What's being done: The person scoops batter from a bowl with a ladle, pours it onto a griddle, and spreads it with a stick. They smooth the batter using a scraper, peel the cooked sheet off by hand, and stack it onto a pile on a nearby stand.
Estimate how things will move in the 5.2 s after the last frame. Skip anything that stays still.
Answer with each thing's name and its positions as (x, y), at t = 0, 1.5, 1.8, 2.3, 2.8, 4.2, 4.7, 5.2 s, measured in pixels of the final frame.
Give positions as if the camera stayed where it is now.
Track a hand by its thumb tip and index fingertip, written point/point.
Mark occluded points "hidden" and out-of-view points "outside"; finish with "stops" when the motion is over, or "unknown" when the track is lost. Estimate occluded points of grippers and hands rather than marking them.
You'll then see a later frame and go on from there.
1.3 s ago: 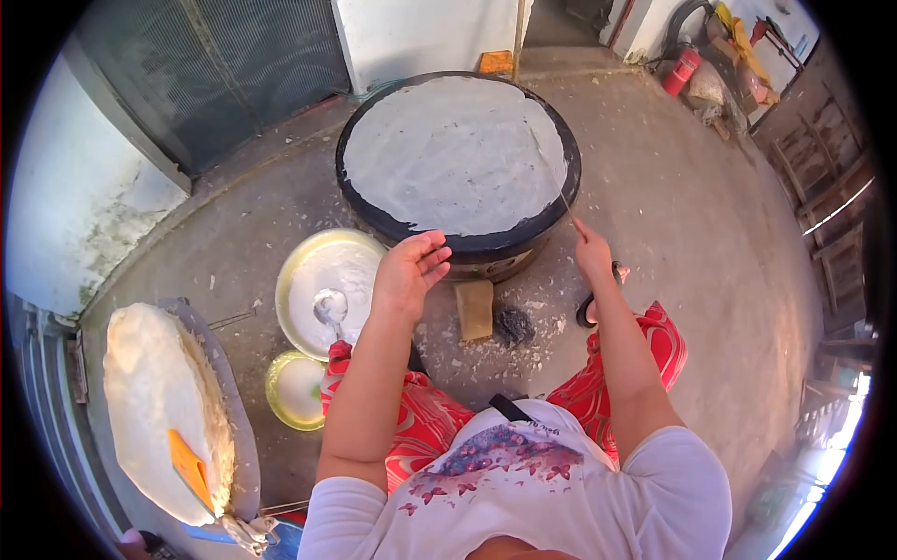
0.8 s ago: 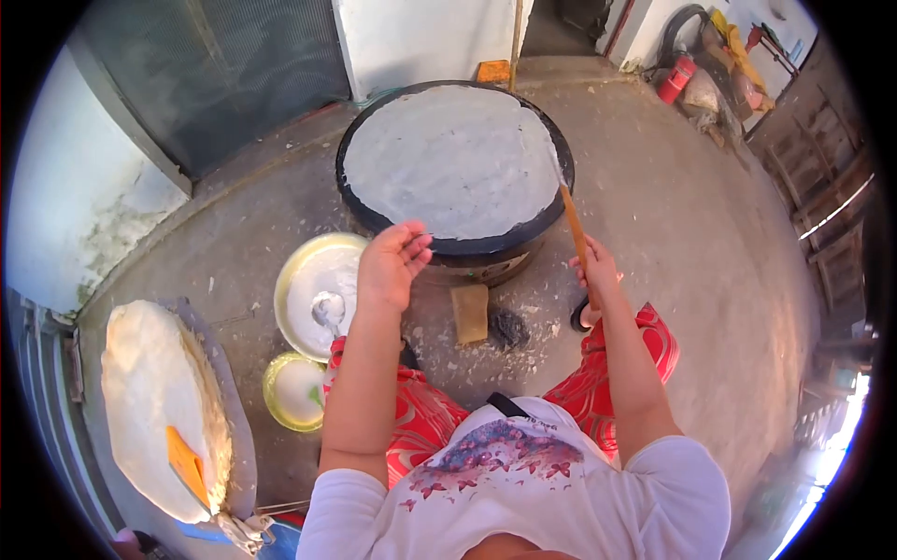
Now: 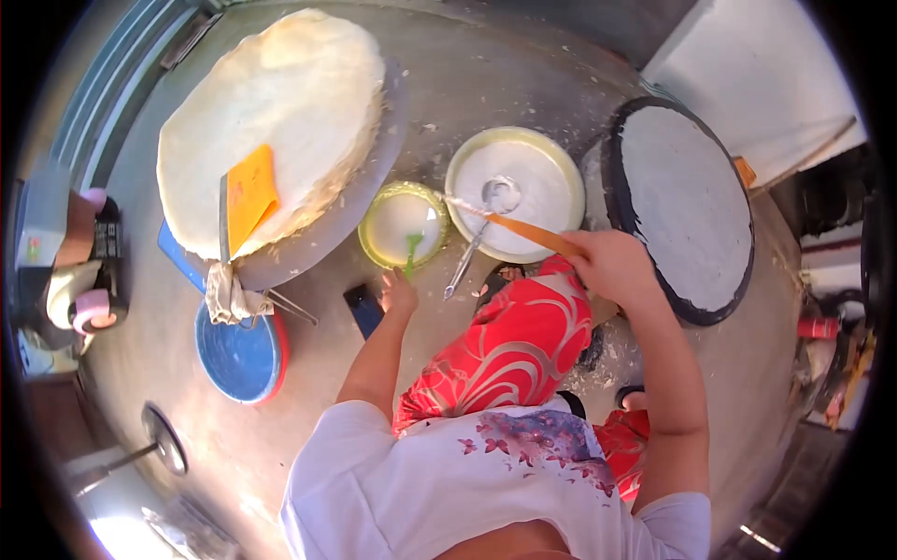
long wooden spreading stick: (516, 227) (459, 217) (452, 225) (491, 199) (555, 202) (552, 216) stops
orange scraper with metal blade: (248, 200) (248, 200) (248, 200) (248, 200) (248, 200) (631, 308) (782, 305) (792, 274)
small green spatula: (412, 252) (396, 244) (391, 244) (396, 241) (404, 255) stops
left hand: (412, 287)/(395, 272) (386, 276)/(388, 278) (383, 282)/(379, 286) (395, 279)/(392, 280) (330, 241)/(314, 210) (632, 324)/(669, 306) (605, 318)/(610, 282) (635, 288)/(624, 257)
right hand: (581, 256)/(569, 237) (510, 231)/(497, 217) (498, 238)/(489, 230) (554, 228)/(544, 218) (553, 270)/(564, 244) (661, 330)/(673, 317) (742, 305)/(746, 308) (758, 297)/(772, 297)

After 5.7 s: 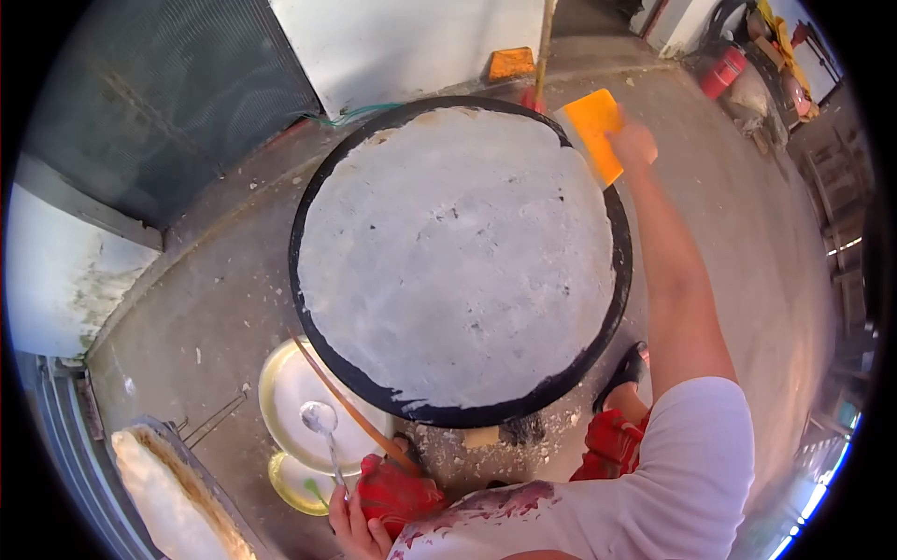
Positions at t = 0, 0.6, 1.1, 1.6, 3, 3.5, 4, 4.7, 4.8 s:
orange scraper with metal blade: (593, 136) (381, 100) (319, 392) (516, 406) (428, 557) (325, 496) (275, 427) (426, 534) (447, 524)
left hand: (375, 519)/(356, 492) (354, 501)/(334, 478) (359, 536)/(337, 512) outside/(353, 558) outside outside outside (360, 449)/(345, 429) (379, 420)/(379, 400)
right hand: (602, 134)/(615, 105) (427, 85)/(407, 63) (286, 377)/(277, 383) (541, 318)/(569, 274) (496, 479)/(476, 477) (398, 443)/(382, 433) (335, 387)/(334, 381) (494, 488)/(475, 481) (503, 485)/(485, 479)

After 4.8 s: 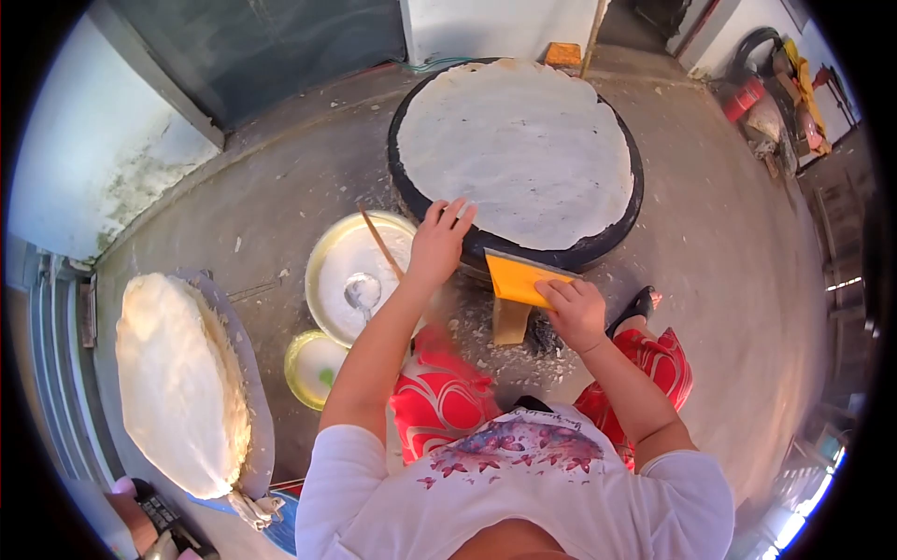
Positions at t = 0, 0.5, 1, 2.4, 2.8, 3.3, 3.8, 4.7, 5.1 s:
orange scraper with metal blade: (528, 280) (508, 232) (460, 222) (565, 311) (560, 326) (490, 162) (187, 106) (326, 340) (410, 256)
large thin round pancake sheet: (514, 153) (518, 146) (521, 133) (527, 177) (512, 179) (298, 177) (150, 232) (178, 393) (177, 388)
left hand: (458, 237)/(470, 205) (488, 186)/(486, 184) (492, 150)/(489, 145) (457, 281)/(461, 248) (410, 203)/(406, 211) (131, 177)/(132, 161) (41, 297)/(41, 287) (208, 498)/(203, 492) (211, 450)/(192, 441)
right hand: (554, 306)/(544, 286) (532, 254)/(523, 237) (490, 233)/(487, 228) (592, 328)/(594, 307) (606, 315)/(595, 300) (493, 89)/(536, 16) (81, 69)/(92, 52) (270, 314)/(247, 292) (378, 236)/(377, 224)

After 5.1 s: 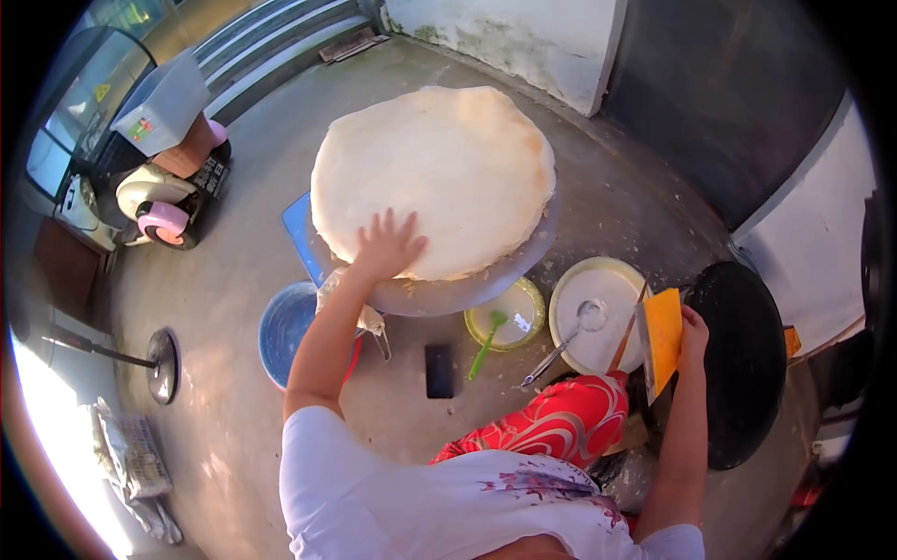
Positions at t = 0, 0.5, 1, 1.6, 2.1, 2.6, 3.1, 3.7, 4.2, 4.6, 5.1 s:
long wooden spreading stick: (628, 330) (628, 330) (628, 330) (625, 336) (651, 319) (642, 338) (652, 361) (629, 355) (552, 322) (567, 330) (642, 358)
orange scraper with metal blade: (659, 340) (645, 295) (506, 176) (491, 179) stops
small green spatula: (486, 343) (486, 343) (486, 343) (486, 343) (486, 343) (486, 343) (486, 343) (486, 343) (486, 343) (493, 322) (488, 346)
left hand: (425, 243)/(409, 215) (466, 251)/(455, 218) (477, 197)/(481, 198) (464, 194)/(478, 200) (523, 317)/(529, 314) (554, 346)/(557, 343) (542, 356)/(534, 359) (535, 362)/(531, 351) (484, 361)/(482, 359) (481, 350)/(477, 351) (572, 347)/(577, 361)
right hand: (678, 314)/(680, 307) (668, 304)/(651, 300) (618, 294)/(610, 285) (616, 381)/(620, 378) (647, 377)/(650, 370) (670, 403)/(666, 375) (655, 422)/(661, 402) (653, 410)/(656, 397) (580, 338)/(573, 332) (605, 347)/(596, 338) (659, 423)/(664, 414)

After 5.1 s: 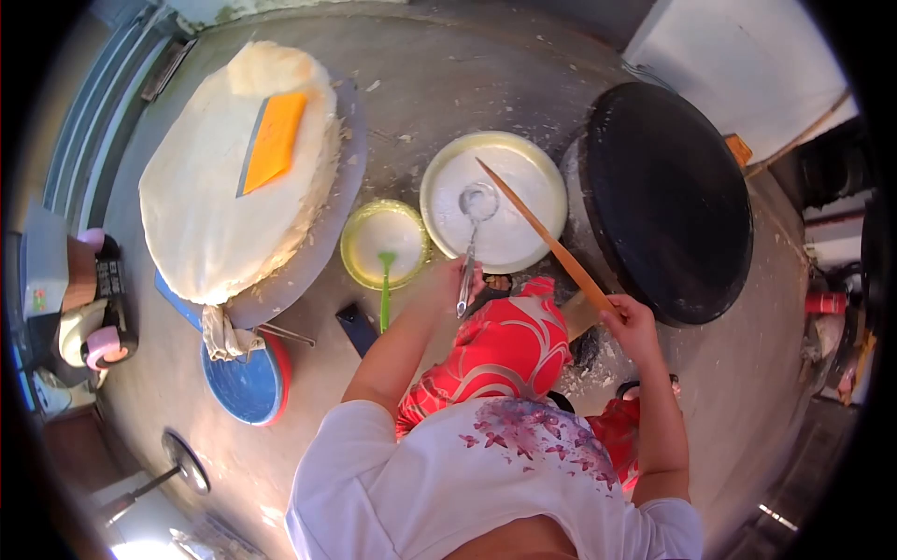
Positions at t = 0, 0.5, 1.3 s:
long wooden spreading stick: (549, 241) (615, 295) (607, 288)
metal ladle: (472, 238) (469, 234) (462, 209)
left hand: (465, 256)/(479, 269) (441, 260)/(434, 258) (430, 232)/(424, 234)
right hand: (602, 315)/(606, 300) (633, 370)/(639, 366) (631, 368)/(637, 367)

